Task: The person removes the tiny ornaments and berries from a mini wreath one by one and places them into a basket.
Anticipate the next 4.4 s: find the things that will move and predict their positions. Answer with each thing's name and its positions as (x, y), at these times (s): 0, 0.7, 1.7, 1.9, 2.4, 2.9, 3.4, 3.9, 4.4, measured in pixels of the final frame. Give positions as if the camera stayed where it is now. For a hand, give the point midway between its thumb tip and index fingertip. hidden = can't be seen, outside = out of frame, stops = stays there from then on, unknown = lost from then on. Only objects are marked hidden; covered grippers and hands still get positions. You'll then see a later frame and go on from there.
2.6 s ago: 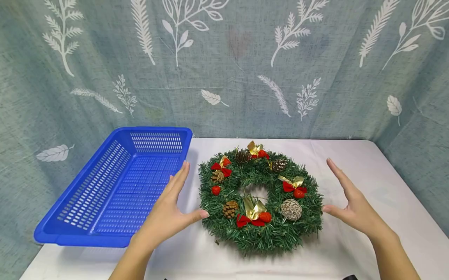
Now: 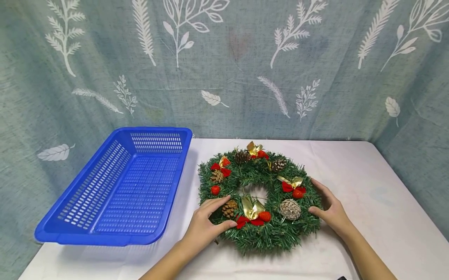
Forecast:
brown pine cone: (229, 208) (229, 209) (223, 206) (222, 204) (219, 204) (205, 199) (190, 191) (181, 186) (172, 182)
left hand: (225, 209) (225, 209) (221, 205) (219, 203) (215, 204) (202, 198) (187, 191) (177, 186) (169, 180)

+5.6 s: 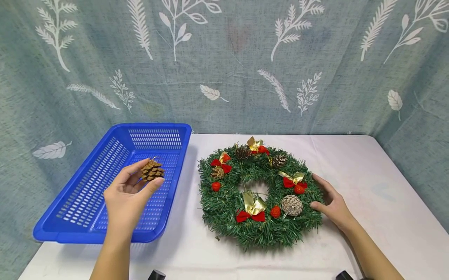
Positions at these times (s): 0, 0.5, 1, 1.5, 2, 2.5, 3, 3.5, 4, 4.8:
brown pine cone: (152, 171) (147, 171) (145, 176) (151, 182) (155, 187) (159, 190) (160, 195) (156, 207) stops
left hand: (148, 169) (142, 170) (141, 173) (147, 179) (153, 184) (155, 188) (154, 190) (152, 182) (150, 179) (158, 177)

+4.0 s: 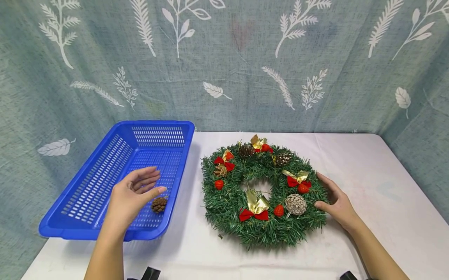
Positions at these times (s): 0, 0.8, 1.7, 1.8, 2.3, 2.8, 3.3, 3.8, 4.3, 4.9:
left hand: (154, 177) (161, 176) (200, 183) (204, 183) (225, 182) (242, 183) (259, 188) (271, 195) (277, 203) (274, 205)

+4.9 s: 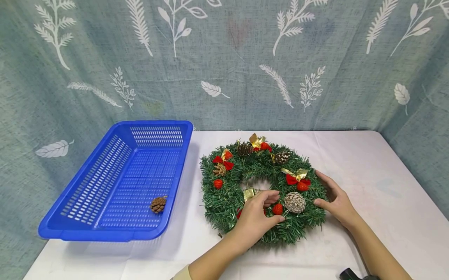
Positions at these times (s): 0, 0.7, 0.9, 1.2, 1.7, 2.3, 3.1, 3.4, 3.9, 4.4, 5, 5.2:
small red berry ornament: (278, 209) (278, 209) (278, 208) (277, 207) (276, 204) (280, 206) (259, 191) (249, 187) (221, 182) (190, 181) (157, 189) (154, 194)
left hand: (273, 204) (273, 206) (273, 206) (273, 206) (273, 203) (277, 205) (257, 191) (246, 188) (217, 182) (187, 181) (155, 189) (151, 195)

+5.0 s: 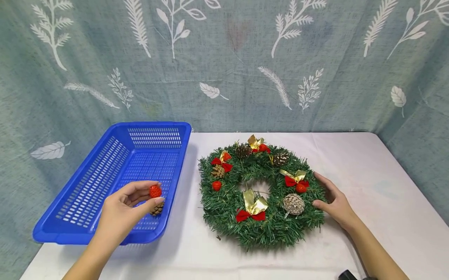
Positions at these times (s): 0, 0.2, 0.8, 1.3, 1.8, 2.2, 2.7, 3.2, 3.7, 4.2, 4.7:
small red berry ornament: (155, 191) (152, 197) (140, 201) (141, 205) (155, 227) stops
left hand: (153, 191) (149, 197) (137, 201) (137, 205) (138, 204) (136, 198) (138, 191) (155, 189) (165, 185) (172, 179) (187, 188)

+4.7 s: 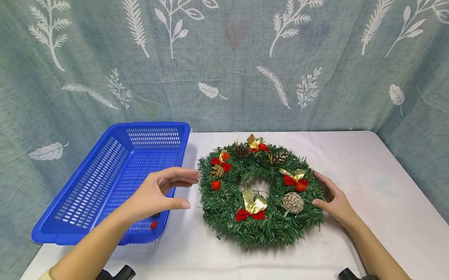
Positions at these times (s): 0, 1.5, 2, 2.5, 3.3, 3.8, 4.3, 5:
left hand: (186, 187) (226, 178) (237, 181) (253, 187) (276, 192) (288, 196) (289, 203) (288, 201)

